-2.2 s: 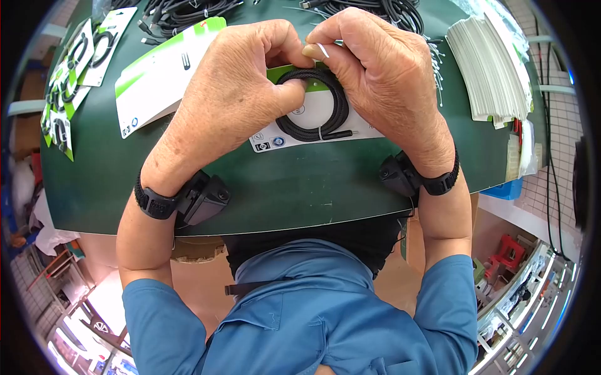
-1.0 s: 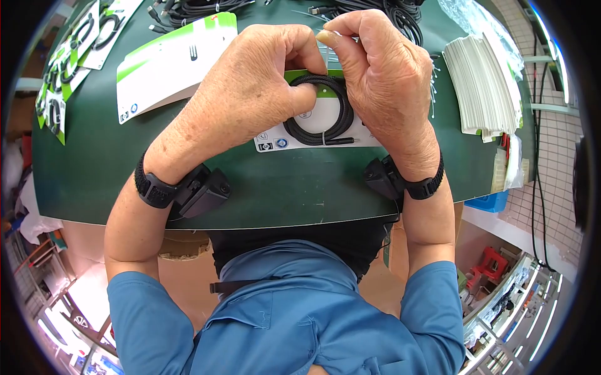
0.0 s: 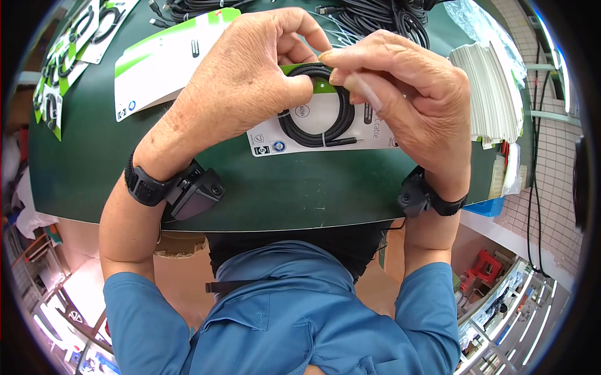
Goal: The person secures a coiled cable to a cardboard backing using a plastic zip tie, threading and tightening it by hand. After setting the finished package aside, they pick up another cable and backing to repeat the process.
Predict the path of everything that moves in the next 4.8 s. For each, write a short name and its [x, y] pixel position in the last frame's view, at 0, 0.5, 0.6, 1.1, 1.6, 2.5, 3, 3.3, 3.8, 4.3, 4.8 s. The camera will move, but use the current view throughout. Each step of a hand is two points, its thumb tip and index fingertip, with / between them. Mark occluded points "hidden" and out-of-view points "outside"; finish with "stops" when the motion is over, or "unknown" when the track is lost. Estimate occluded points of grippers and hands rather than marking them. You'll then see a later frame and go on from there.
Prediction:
green and white cardboard backing: [325, 109] [322, 103] [320, 102] [311, 90] [312, 91] [313, 94] [319, 107] [324, 93] [349, 96] [346, 88] [350, 102]
coiled black cable: [316, 106] [314, 101] [313, 100] [305, 91] [304, 91] [305, 96] [310, 104] [311, 91] [321, 98] [319, 89] [325, 102]
white zip tie: [362, 82] [339, 73] [342, 65] [334, 66] [335, 63] [334, 65] [325, 69] [321, 62] [323, 70] [319, 61] [327, 69]
left hand: [303, 80]/[316, 65] [298, 76]/[310, 66] [297, 73]/[307, 64] [279, 65]/[296, 49] [279, 65]/[298, 49] [285, 68]/[302, 55] [297, 74]/[310, 65] [295, 66]/[310, 55] [300, 72]/[312, 58] [306, 63]/[311, 47] [306, 78]/[324, 58]
right hand: [353, 74]/[330, 52] [345, 91]/[331, 75] [340, 88]/[332, 74] [340, 89]/[351, 94] [333, 87]/[351, 89] [338, 89]/[341, 84] [337, 97]/[330, 96] [348, 68]/[350, 62] [356, 43]/[350, 25] [357, 87]/[341, 40] [330, 67]/[348, 56]

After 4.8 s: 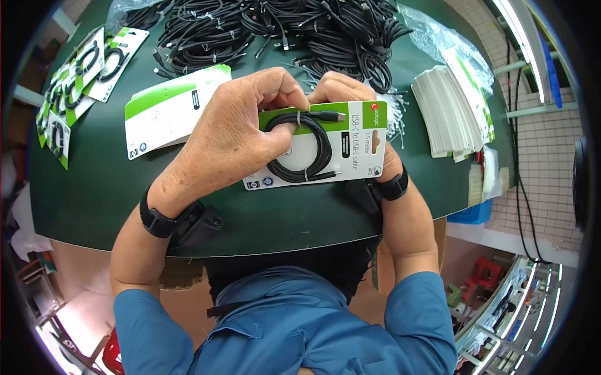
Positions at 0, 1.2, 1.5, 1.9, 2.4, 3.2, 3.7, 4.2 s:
green and white cardboard backing: [316, 144] [318, 108] [299, 61] [310, 82] [319, 77] [312, 75] [312, 86] [317, 135]
coiled black cable: [297, 146] [294, 122] [283, 87] [300, 105] [303, 96] [295, 93] [299, 101] [312, 139]
white zip tie: [299, 119] [279, 102] [279, 94] [278, 82] [277, 69] [276, 68] [287, 79] hidden
left hand: [282, 129]/[294, 113] [290, 113]/[289, 87] [275, 77]/[260, 54] [285, 85]/[275, 59] [290, 97]/[286, 94] [269, 99]/[267, 89] [273, 106]/[271, 94] [286, 134]/[291, 113]
right hand: [300, 118]/[315, 106] [357, 61]/[344, 56] [364, 64]/[333, 51] [330, 84]/[312, 67] [341, 76]/[333, 58] [324, 93]/[334, 79] [324, 96]/[328, 79] [323, 117]/[325, 88]

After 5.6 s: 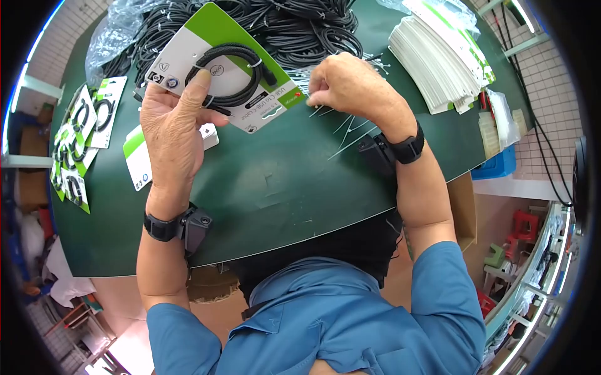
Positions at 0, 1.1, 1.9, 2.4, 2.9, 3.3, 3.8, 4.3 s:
green and white cardboard backing: [226, 71] [282, 116] [235, 80] [227, 79] [225, 80] [227, 82] [261, 130] [237, 113]
coiled black cable: [228, 75] hidden hidden hidden hidden hidden hidden [239, 116]
white zip tie: [254, 64] [241, 71] [251, 27] [250, 24] [252, 25] [260, 29] [270, 67] [272, 114]
white zip tie: hidden [312, 37] [307, 65] [325, 92] [320, 89] [289, 103] [301, 104] [226, 35]
left hand: [201, 74]/[195, 59] [274, 145]/[274, 119] [249, 103]/[225, 95] [243, 104]/[222, 99] [242, 104]/[223, 102] [244, 108]/[227, 106] [266, 126]/[258, 117] [200, 78]/[220, 69]
right hand: [317, 99]/[320, 91] [316, 50]/[303, 43] [301, 75]/[297, 62] [290, 115]/[296, 90] [297, 99]/[292, 85] [278, 112]/[275, 97] [290, 133]/[287, 118] [297, 70]/[299, 29]

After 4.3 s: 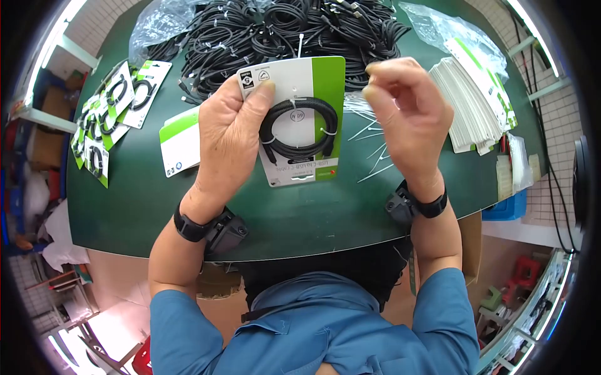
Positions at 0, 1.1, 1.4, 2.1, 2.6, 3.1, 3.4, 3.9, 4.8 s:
green and white cardboard backing: [298, 125] [317, 115] [315, 123] [314, 130] [317, 131] [302, 114] [304, 115] [306, 120] [315, 133]
coiled black cable: [299, 128] [318, 122] [316, 126] [314, 130] [316, 133] [306, 117] [307, 118] [309, 121] [318, 135]
white zip tie: [329, 132] hidden hidden hidden hidden hidden hidden hidden [343, 140]
white zip tie: [300, 51] [311, 46] [310, 51] [315, 92] [321, 101] [312, 132] [310, 134] [309, 134] [336, 93]
left hand: [271, 84]/[287, 80] [306, 117]/[307, 88] [302, 112]/[306, 89] [305, 111]/[310, 92] [306, 113]/[312, 91] [287, 99]/[290, 74] [287, 98]/[291, 76] [290, 99]/[293, 77] [307, 114]/[309, 94]
right hand: [357, 98]/[366, 62] [331, 115]/[332, 106] [331, 116]/[330, 106] [325, 117]/[325, 110] [328, 132]/[326, 126] [311, 155]/[317, 154] [309, 159]/[314, 160] [305, 161]/[316, 160] [334, 97]/[332, 87]

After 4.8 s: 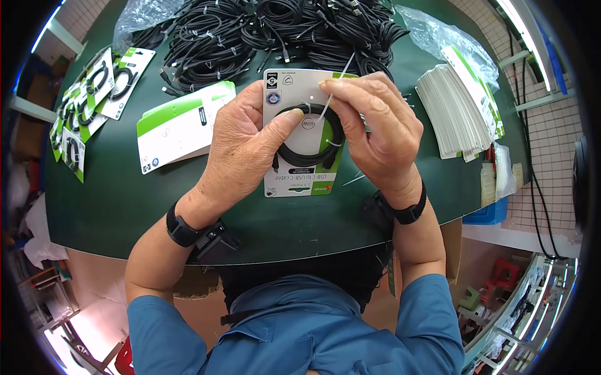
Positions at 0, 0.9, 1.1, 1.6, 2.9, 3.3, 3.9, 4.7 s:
green and white cardboard backing: [305, 134] [306, 131] [306, 132] [305, 131] [306, 135] [303, 138] [299, 137] [304, 150]
coiled black cable: [308, 136] [307, 133] [307, 134] [305, 132] [306, 137] [304, 140] [300, 138] [302, 158]
white zip tie: [334, 143] hidden hidden hidden [332, 146] [332, 149] [334, 148] [349, 174]
white zip tie: [332, 93] [316, 127] [316, 128] [315, 128] [326, 123] [319, 114] [315, 117] [326, 137]
left hand: [297, 113]/[301, 91] [296, 112]/[300, 88] [296, 113]/[301, 89] [297, 111]/[299, 88] [302, 119]/[303, 95] [303, 120]/[304, 96] [304, 120]/[303, 93] [316, 140]/[315, 109]
right hand: [329, 97]/[329, 86] [323, 124]/[318, 116] [323, 122]/[318, 116] [320, 123]/[315, 116] [322, 112]/[323, 104] [325, 115]/[322, 105] [366, 74]/[366, 58] [332, 98]/[331, 102]

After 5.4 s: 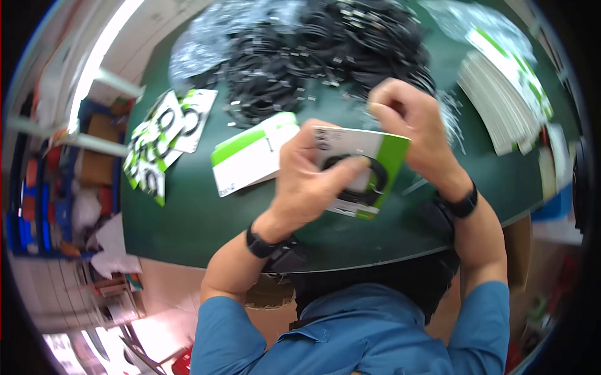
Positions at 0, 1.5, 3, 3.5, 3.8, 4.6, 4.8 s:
green and white cardboard backing: [357, 172] [196, 109] stops
coiled black cable: [354, 178] [190, 113] stops
coiled black cable: hidden [256, 77] [372, 129] [393, 134] [388, 165] [333, 98] [347, 104]
left hand: [362, 163]/[350, 141] [269, 81]/[255, 73] [366, 114]/[361, 109] [382, 127]/[377, 98] [387, 135]/[393, 120] [294, 83]/[326, 79] [306, 78]/[348, 83]
right hand: [372, 106]/[377, 112] [374, 98]/[378, 106] [373, 132]/[369, 96] [376, 124]/[389, 106] [368, 137]/[368, 126] [370, 98]/[348, 109] [379, 91]/[358, 103]

